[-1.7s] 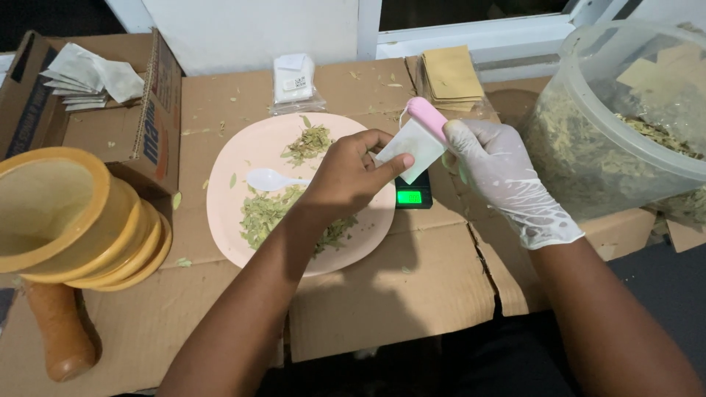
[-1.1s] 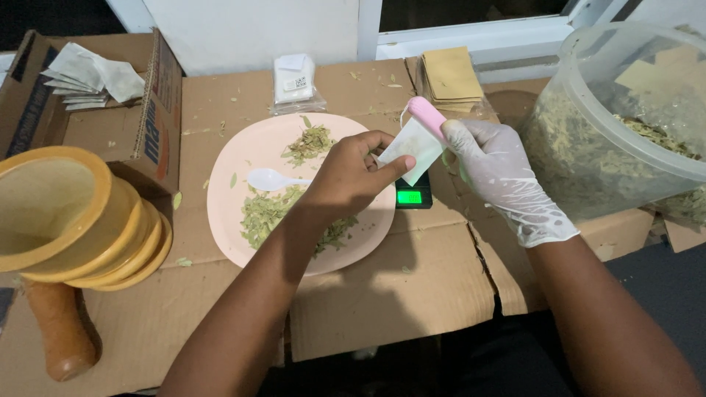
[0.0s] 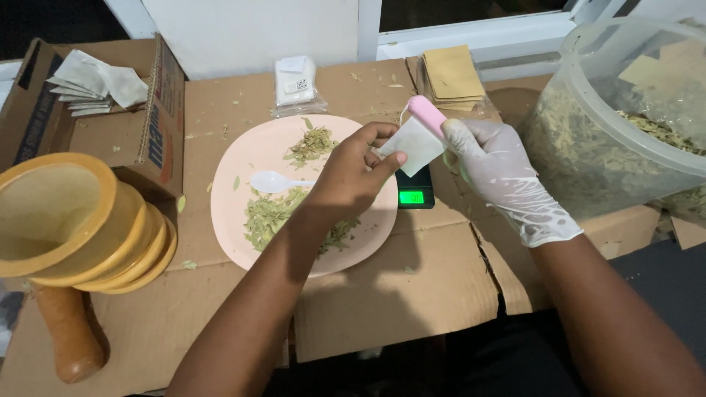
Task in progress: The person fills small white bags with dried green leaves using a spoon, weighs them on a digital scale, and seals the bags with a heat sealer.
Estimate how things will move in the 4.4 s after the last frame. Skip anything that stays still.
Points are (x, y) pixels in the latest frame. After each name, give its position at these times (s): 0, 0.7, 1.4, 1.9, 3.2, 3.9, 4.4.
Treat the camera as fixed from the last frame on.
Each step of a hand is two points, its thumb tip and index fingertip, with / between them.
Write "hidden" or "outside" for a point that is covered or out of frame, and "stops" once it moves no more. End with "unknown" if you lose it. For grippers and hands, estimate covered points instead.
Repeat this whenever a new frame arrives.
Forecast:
left hand: (399, 151)/(396, 133) (400, 150)/(398, 137) (397, 150)/(394, 136) (398, 155)/(395, 139) (403, 153)/(400, 151) (401, 156)/(399, 158) (403, 157)/(400, 157)
right hand: (444, 123)/(445, 160) (449, 116)/(449, 153) (445, 128)/(435, 131) (433, 129)/(428, 128) (450, 127)/(437, 132) (448, 129)/(439, 150) (448, 124)/(443, 151)

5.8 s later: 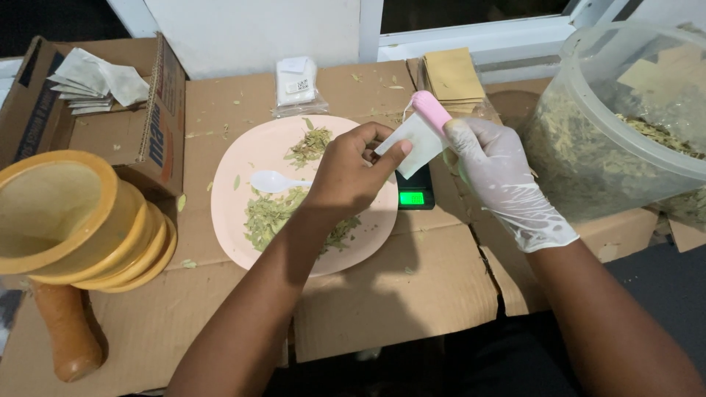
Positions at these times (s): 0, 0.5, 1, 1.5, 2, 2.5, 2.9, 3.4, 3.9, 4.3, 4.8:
filled white tea bag: (411, 146) (412, 147) (409, 144) (418, 141) (416, 145) (415, 147) (418, 146) (416, 145) (415, 148) (418, 149) (422, 158)
left hand: (406, 146)/(401, 149) (404, 146)/(402, 147) (398, 140)/(397, 143) (403, 142)/(396, 132) (410, 150)/(402, 119) (408, 150)/(400, 126) (412, 157)/(403, 154) (406, 145)/(401, 130) (401, 144)/(394, 129) (402, 146)/(395, 134) (407, 161)/(402, 154)
right hand: (449, 121)/(444, 147) (448, 121)/(440, 139) (446, 118)/(442, 153) (454, 113)/(457, 147) (453, 117)/(451, 146) (450, 125)/(442, 136) (452, 125)/(442, 137) (450, 124)/(441, 134) (449, 126)/(444, 148) (443, 119)/(451, 164) (451, 126)/(452, 168)

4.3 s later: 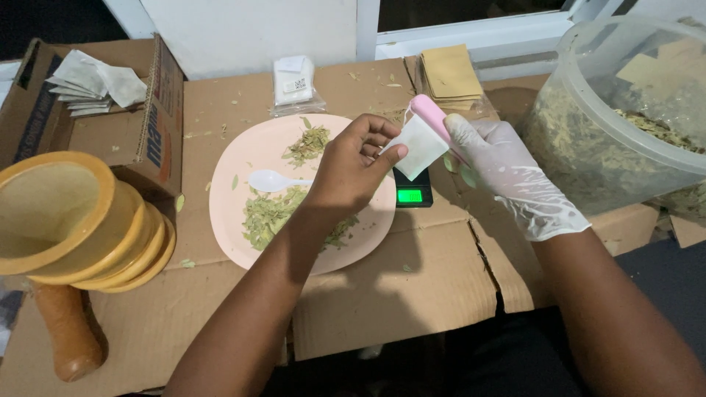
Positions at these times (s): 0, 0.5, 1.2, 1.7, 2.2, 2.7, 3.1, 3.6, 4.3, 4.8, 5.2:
filled white tea bag: (415, 147) (419, 155) (405, 139) (392, 122) (329, 102) (186, 86) (132, 72) (127, 76) (128, 76) (125, 79) (121, 80)
pink heat sealer: (453, 141) (450, 147) (466, 143) (491, 163) stops
left hand: (398, 144)/(392, 132) (404, 158)/(399, 152) (388, 143)/(385, 135) (381, 138)/(379, 122) (318, 131)/(318, 113) (174, 121)/(183, 102) (138, 104)/(133, 74) (114, 94)/(118, 69) (110, 90)/(105, 83) (104, 88)/(103, 85) (94, 105)/(107, 81)
right hand: (440, 116)/(448, 162) (448, 124)/(450, 165) (444, 126)/(459, 143) (412, 148)/(425, 101) (345, 121)/(352, 94) (211, 98)/(217, 78) (142, 98)/(151, 68) (132, 75)/(143, 72) (150, 104)/(161, 92) (148, 90)/(159, 89) (142, 87)/(154, 95)

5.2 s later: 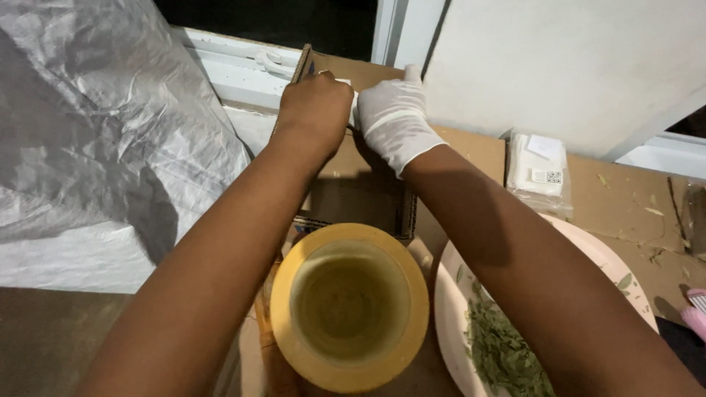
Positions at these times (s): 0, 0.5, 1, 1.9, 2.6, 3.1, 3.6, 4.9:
plastic pack of empty tea bags: (538, 172) (538, 172) (538, 172) (538, 172) (538, 172) (538, 172) (538, 166) (519, 214)
left hand: (319, 126)/(337, 104) (318, 122)/(334, 109) (320, 116)/(333, 107) (317, 128)/(328, 104) (399, 186)/(428, 141) (556, 238)/(559, 157) (561, 239)/(550, 190) (511, 186)/(516, 177)
right hand: (372, 125)/(376, 135) (372, 114)/(391, 132) (358, 129)/(383, 139) (369, 102)/(375, 117) (445, 152)/(441, 100) (580, 216)/(573, 145) (561, 212)/(555, 185) (634, 285)/(654, 270)

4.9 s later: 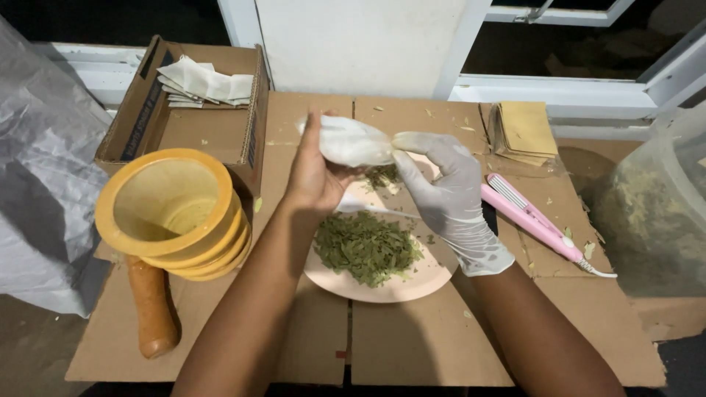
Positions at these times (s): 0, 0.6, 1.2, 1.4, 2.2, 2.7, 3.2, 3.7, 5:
plastic pack of empty tea bags: (345, 140) (340, 135) (339, 141) (349, 143) (347, 143) (348, 137) (359, 152) (354, 131) (367, 118)
empty white tea bag: hidden hidden hidden hidden (391, 156) (434, 127) (407, 138) (409, 143) (382, 102)
left hand: (310, 109)/(336, 111) (307, 106)/(328, 108) (313, 106)/(332, 109) (322, 108)/(340, 111) (316, 110)/(337, 115) (306, 109)/(336, 116) (357, 138)/(351, 134) (365, 147)/(323, 122) (377, 118)/(359, 93)
right hand: (391, 156)/(397, 141) (374, 176)/(376, 148) (387, 185)/(361, 160) (383, 183)/(361, 153) (386, 177)/(379, 166) (432, 135)/(440, 126) (412, 146)/(416, 142) (405, 149)/(411, 150) (386, 105)/(388, 100)

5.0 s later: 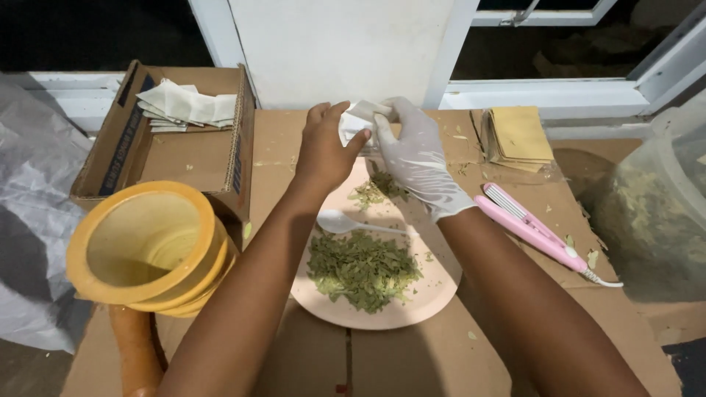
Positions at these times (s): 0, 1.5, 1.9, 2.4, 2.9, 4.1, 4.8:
empty white tea bag: (370, 114) (362, 175) (335, 169) (340, 174) (336, 169) (336, 183) (354, 186)
white plastic spoon: (360, 225) (360, 225) (360, 225) (368, 233) (406, 191) (393, 185) (401, 187)
left hand: (365, 131)/(345, 105) (357, 176)/(356, 177) (347, 172)/(332, 174) (345, 175)/(340, 171) (339, 180)/(326, 163) (339, 190)/(333, 177) (370, 224)/(362, 154)
right hand: (374, 117)/(376, 111) (370, 206)/(383, 159) (404, 227)/(410, 202) (391, 237)/(402, 227) (425, 182)/(435, 145) (421, 172)/(431, 143) (415, 169)/(415, 154)

